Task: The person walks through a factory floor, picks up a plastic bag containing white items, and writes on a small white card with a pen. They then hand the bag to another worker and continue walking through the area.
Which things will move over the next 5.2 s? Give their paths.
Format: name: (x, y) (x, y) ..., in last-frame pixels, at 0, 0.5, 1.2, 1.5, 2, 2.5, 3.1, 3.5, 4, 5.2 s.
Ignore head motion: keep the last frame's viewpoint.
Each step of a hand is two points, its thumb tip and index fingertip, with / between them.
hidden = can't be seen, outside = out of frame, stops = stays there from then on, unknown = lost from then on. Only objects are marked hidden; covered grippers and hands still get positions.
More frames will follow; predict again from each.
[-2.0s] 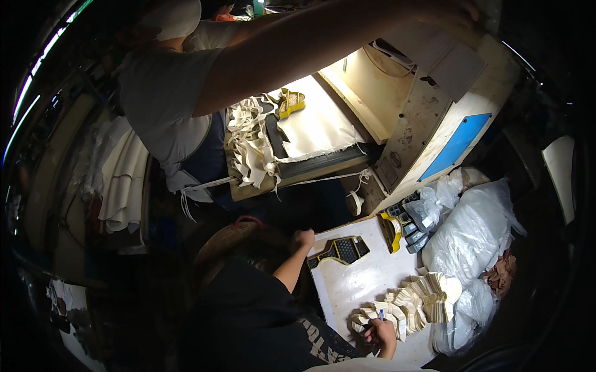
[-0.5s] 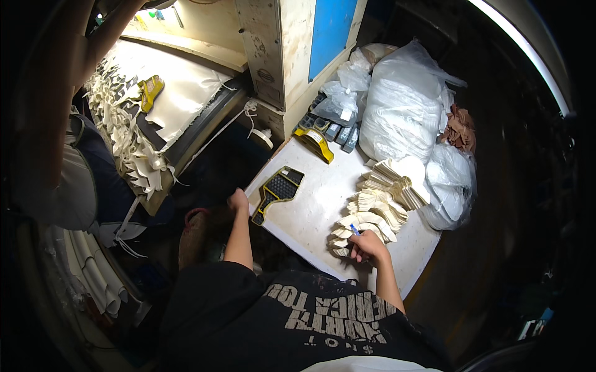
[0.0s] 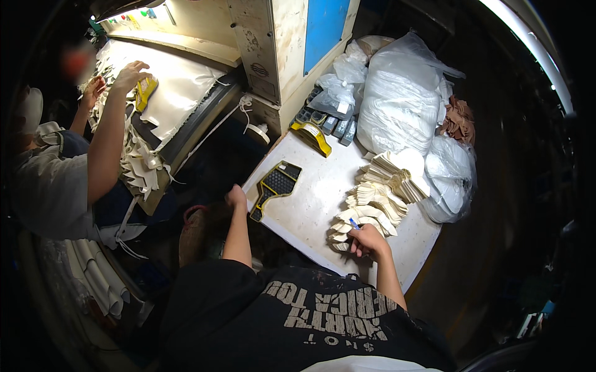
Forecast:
blue pen: (355, 224) (354, 224) (352, 225) (341, 153) (321, 123) (342, 88) (354, 69) (380, 84) (389, 102) (361, 84)
small plastic bag of white pieces: (339, 82) (339, 82) (339, 82) (339, 82) (339, 82) (330, 86) (336, 78) (341, 97) (347, 115) (343, 93)
right hand: (350, 233)/(353, 245) (351, 233)/(352, 244) (347, 235)/(350, 246) (340, 156)/(341, 153) (328, 136)/(330, 125) (341, 98)/(351, 85) (346, 75)/(351, 81) (367, 91)/(369, 101) (374, 111)/(375, 119) (356, 92)/(358, 89)

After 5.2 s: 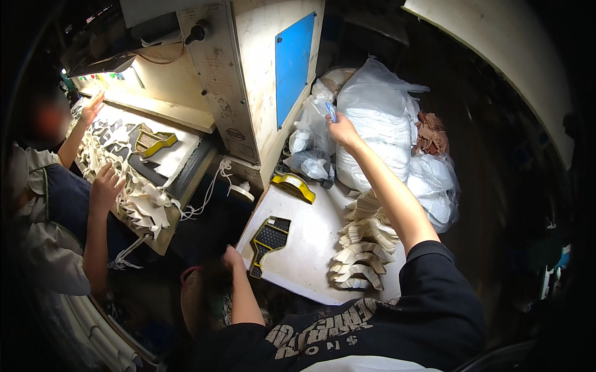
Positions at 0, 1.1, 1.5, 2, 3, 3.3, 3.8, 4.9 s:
blue pen: (332, 113) (340, 220) (424, 282) (412, 315) outside outside hidden hidden
small plastic bag of white pieces: (315, 126) (298, 139) (298, 139) (298, 139) hidden hidden hidden hidden
left hand: (228, 244)/(233, 250) (222, 248)/(228, 254) (218, 241)/(221, 241) outside unknown
right hand: (328, 122)/(329, 118) (336, 223)/(326, 215) (418, 288)/(407, 289) (405, 322)/(396, 323) outside outside outside unknown

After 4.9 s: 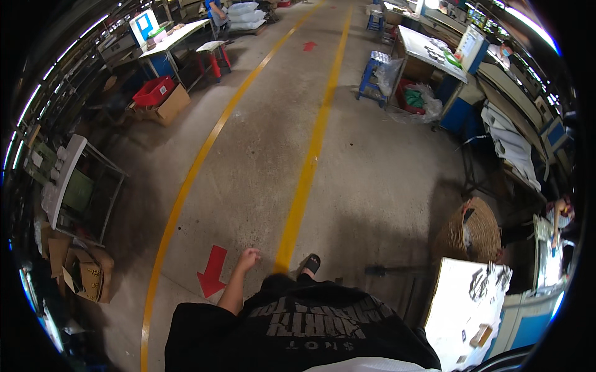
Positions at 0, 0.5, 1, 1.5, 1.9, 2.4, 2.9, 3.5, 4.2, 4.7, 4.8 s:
blue pen: hidden (363, 167) (381, 158) (373, 69) (369, 71) (364, 38) (357, 33) (360, 18) (348, 1) stops
left hand: (255, 252)/(257, 250) (260, 218)/(257, 223) (303, 78)/(305, 80) (309, 88)/(309, 93) (315, 46)/(315, 49) (318, 39)/(317, 42) (319, 26)/(319, 28) (325, 15)/(325, 17) outside/(333, 1) outside outside
right hand: (357, 295)/(358, 299) (359, 169)/(357, 174) (377, 161)/(378, 167) (371, 68)/(370, 71) (364, 70)/(364, 73) (362, 38)/(362, 41) (356, 33)/(356, 35) (358, 17)/(358, 19) outside/(347, 3) stops

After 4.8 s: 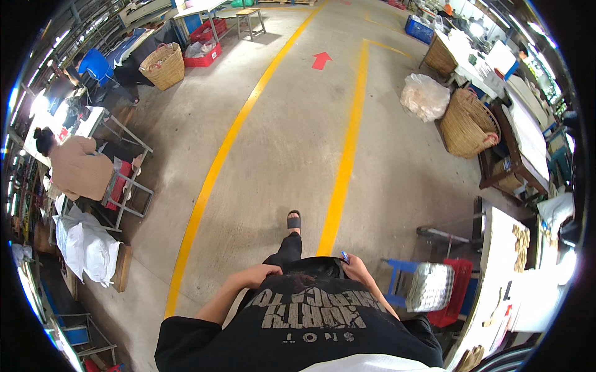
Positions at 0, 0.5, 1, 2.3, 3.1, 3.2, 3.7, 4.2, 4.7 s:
blue pen: (346, 258) (385, 179) (400, 97) (407, 37) (411, 40) (413, 34) (420, 35) (438, 40) (453, 44)
left hand: (275, 286)/(280, 278) (318, 143)/(321, 142) (351, 68)/(366, 67) (377, 15)/(375, 16) (377, 2)/(376, 5) (379, 2)/(378, 5) (392, 4)/(392, 6) (412, 8)/(412, 11) (428, 15)/(429, 18)
right hand: (342, 262)/(340, 257) (379, 181)/(376, 186) (398, 99)/(397, 103) (405, 38)/(404, 39) (408, 39)/(407, 40) (412, 33)/(411, 34) (419, 34)/(418, 35) (428, 34)/(428, 33) (452, 42)/(451, 44)

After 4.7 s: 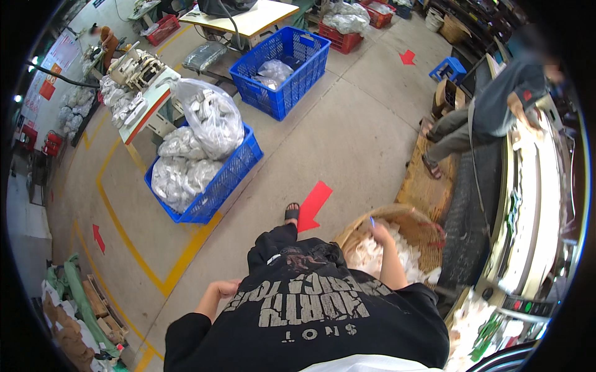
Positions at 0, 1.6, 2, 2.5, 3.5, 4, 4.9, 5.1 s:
blue pen: (372, 222) (423, 84) (431, 53) (426, 45) (409, 10) (397, 14) (388, 7) (389, 6)
left hand: (246, 294)/(256, 288) (364, 38)/(364, 41) (376, 33)/(377, 35) (384, 13)/(384, 13) (388, 13)/(388, 15) (403, 14)/(406, 15) (402, 19)/(405, 21) (392, 15)/(393, 20)
right hand: (368, 229)/(367, 232) (421, 82)/(419, 85) (429, 53)/(428, 56) (424, 44)/(423, 47) (410, 10)/(410, 12) (398, 13)/(398, 15) (388, 9)/(386, 11) (394, 6)/(393, 8)

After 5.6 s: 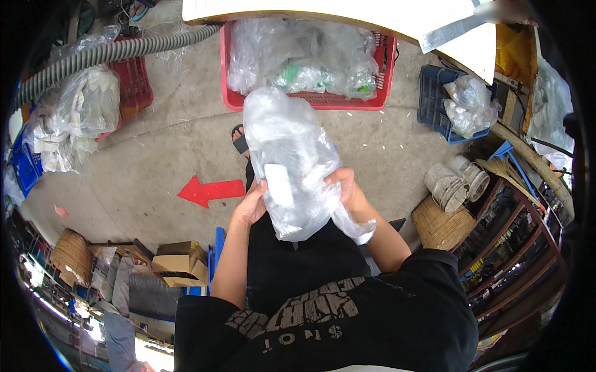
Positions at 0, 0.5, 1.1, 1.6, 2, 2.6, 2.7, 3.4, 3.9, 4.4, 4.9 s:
knotted clear plastic bag with white label: (292, 166) (300, 148) (299, 149) (298, 148) (297, 146) (297, 145) (297, 145) (295, 143) stops
left hand: (262, 178)/(270, 168) (293, 182)/(262, 147) (286, 189)/(250, 149) (283, 189)/(248, 148) (280, 186)/(247, 147) (279, 184)/(247, 145) (279, 184)/(247, 146) (275, 184)/(246, 145) stops
right hand: (332, 178)/(301, 166) (347, 152)/(327, 138) (340, 145)/(324, 140) (338, 144)/(328, 145) (337, 142)/(329, 146) (331, 138)/(319, 137) (332, 140)/(319, 138) (335, 145)/(315, 139) (342, 143)/(318, 135) (336, 147)/(316, 136) (341, 136)/(316, 129)

